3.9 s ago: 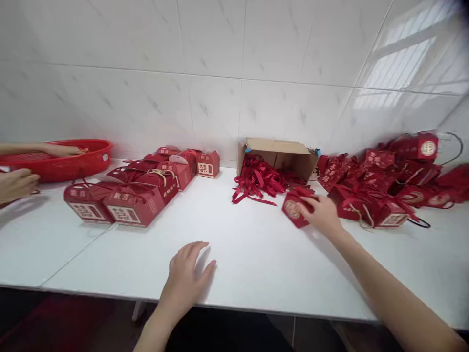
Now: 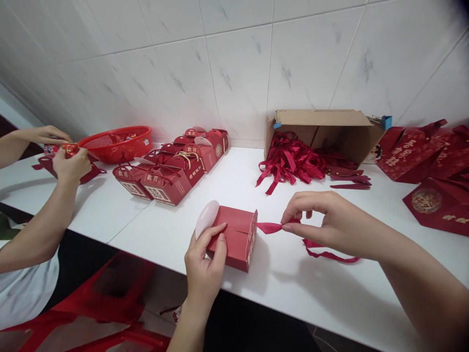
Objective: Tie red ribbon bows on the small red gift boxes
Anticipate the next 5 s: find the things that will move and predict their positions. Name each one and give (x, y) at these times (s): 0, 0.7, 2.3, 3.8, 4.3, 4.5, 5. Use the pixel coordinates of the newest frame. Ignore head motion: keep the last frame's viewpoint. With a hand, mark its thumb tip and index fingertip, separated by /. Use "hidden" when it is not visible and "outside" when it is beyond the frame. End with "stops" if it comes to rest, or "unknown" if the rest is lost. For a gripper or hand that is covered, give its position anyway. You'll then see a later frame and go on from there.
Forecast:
small square red gift box: (233, 238) (243, 244) (263, 261) (286, 281) (260, 255) (261, 255) (251, 272)
red satin ribbon: (308, 242) (306, 253) hidden (345, 302) (309, 276) (287, 261) (216, 211)
left hand: (221, 236)/(224, 226) (230, 242)/(234, 231) (245, 253)/(254, 243) (263, 269)/(274, 256) (247, 256)/(251, 240) (251, 257)/(250, 237) (241, 179)/(248, 177)
right hand: (286, 225)/(287, 232) (276, 236)/(270, 227) unknown

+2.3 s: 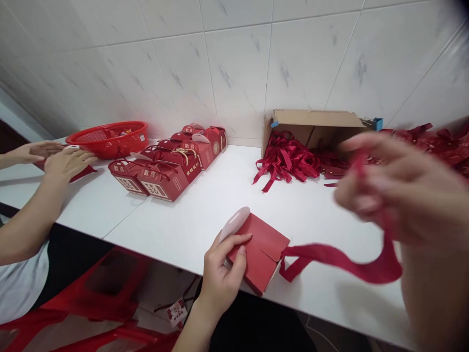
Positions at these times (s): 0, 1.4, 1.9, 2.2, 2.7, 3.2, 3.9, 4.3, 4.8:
small square red gift box: (258, 253) (280, 272) (255, 248) (257, 248) (248, 261) (248, 261) (262, 266) (261, 268) (259, 254)
red satin ribbon: hidden (333, 285) (301, 259) (281, 243) (219, 194) (194, 204) (245, 230) (257, 234) (260, 221)
left hand: (241, 247)/(249, 237) (258, 261)/(269, 248) (243, 249)/(247, 234) (247, 250)/(246, 231) (240, 170)/(247, 170) (150, 154)/(148, 161) (189, 188)/(190, 199) (188, 182)/(191, 184) (183, 209)/(179, 212)

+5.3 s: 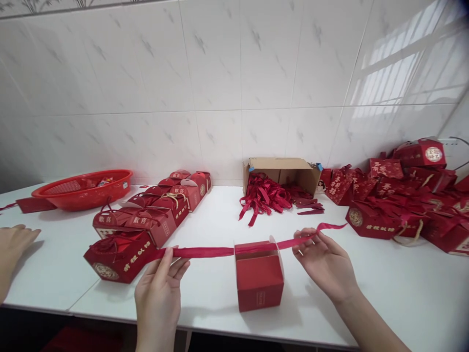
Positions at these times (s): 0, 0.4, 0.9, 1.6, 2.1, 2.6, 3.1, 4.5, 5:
small square red gift box: (259, 277) (259, 280) (261, 284) (243, 286) (242, 292) (239, 291) (239, 291) (246, 282) (245, 279)
red satin ribbon: (253, 248) (255, 251) (255, 251) (243, 252) (242, 225) (235, 238) (238, 239) (247, 252) (246, 252)
left hand: (175, 250)/(168, 255) (192, 209)/(185, 206) (226, 183)/(225, 188) (214, 183)/(213, 185) (240, 198)/(237, 217) (237, 216)/(237, 233) (238, 223)/(242, 228) (221, 234)/(226, 252) (239, 256)/(227, 255)
right hand: (316, 232)/(317, 234) (300, 212)/(297, 210) (291, 184)/(286, 183) (297, 184)/(294, 181) (250, 197)/(248, 203) (250, 220)/(236, 226) (252, 220)/(236, 221) (273, 240)/(271, 259) (263, 241)/(271, 263)

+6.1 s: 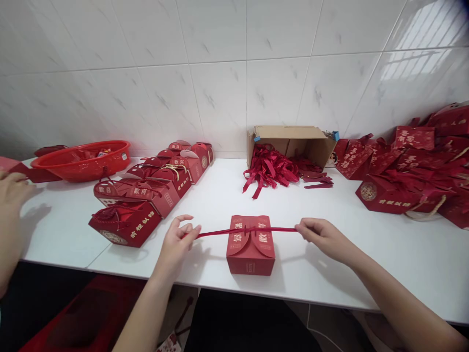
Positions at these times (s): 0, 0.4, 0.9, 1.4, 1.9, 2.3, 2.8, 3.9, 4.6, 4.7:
small square red gift box: (251, 246) (254, 246) (254, 257) (254, 257) (254, 257) (254, 253) (255, 249) stops
red satin ribbon: (249, 230) (252, 232) (254, 236) (257, 213) (256, 236) (275, 228) (276, 231) (256, 229) (258, 233) (260, 233)
left hand: (204, 224)/(194, 221) (194, 246)/(179, 262) (174, 146)/(187, 154) (204, 128)/(250, 150) (247, 211)/(243, 199) (261, 240)/(255, 223) (260, 240)/(254, 224) (187, 220)/(186, 216) (244, 231)/(232, 245) (241, 232)/(228, 247)
right hand: (294, 228)/(310, 241) (308, 229)/(329, 241) (330, 160)/(304, 167) (303, 174)/(275, 151) (307, 176)/(289, 157) (313, 193)/(310, 183) (315, 210)/(310, 203) (319, 208)/(319, 197) (274, 238)/(286, 247) (279, 233)/(288, 245)

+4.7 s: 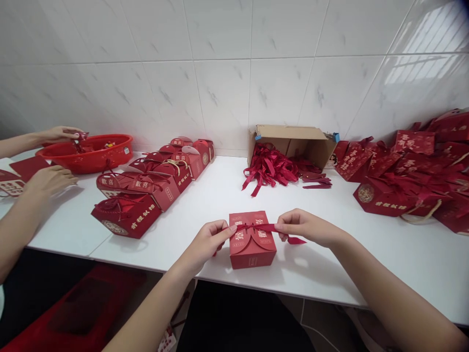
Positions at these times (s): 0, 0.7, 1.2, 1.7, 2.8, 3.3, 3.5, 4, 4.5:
red satin ribbon: (256, 228) (266, 211) (252, 218) (241, 224) (249, 219) (247, 222) (248, 219) stops
left hand: (238, 226)/(225, 240) (249, 212)/(252, 201) (242, 223)/(245, 205) (232, 222)/(217, 240) (244, 225)/(241, 229) (243, 225)/(248, 226) (245, 225)/(250, 225) (247, 221)/(242, 211) (246, 219)/(241, 208)
right hand: (275, 228)/(283, 240) (281, 213)/(280, 225) (256, 214)/(253, 221) (254, 216)/(250, 223) (253, 221)/(257, 214) (256, 229)/(247, 219) (257, 228)/(248, 218) (252, 226)/(247, 225) (251, 220)/(249, 229)

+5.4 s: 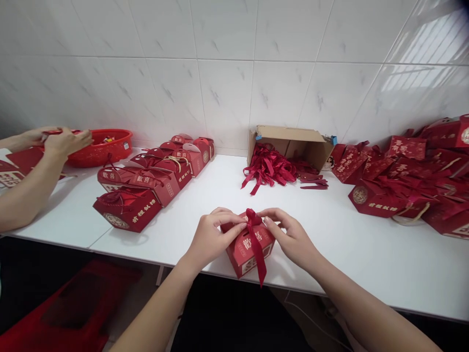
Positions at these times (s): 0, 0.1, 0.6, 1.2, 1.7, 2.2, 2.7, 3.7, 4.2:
red satin ribbon: (254, 230) (251, 230) (253, 234) (250, 235) (253, 242) (255, 242) (255, 243) (255, 240) (254, 238)
left hand: (245, 224)/(249, 223) (243, 224)/(246, 224) (243, 226)/(245, 227) (240, 225)/(243, 226) (236, 217)/(237, 222) (243, 232)/(235, 234) (244, 238)/(241, 239) (243, 226)/(243, 233) (242, 231)/(234, 234)
right hand: (264, 219)/(256, 216) (265, 224)/(258, 213) (264, 249)/(269, 243) (256, 220)/(245, 221) (256, 235)/(238, 233) (255, 240)/(241, 240) stops

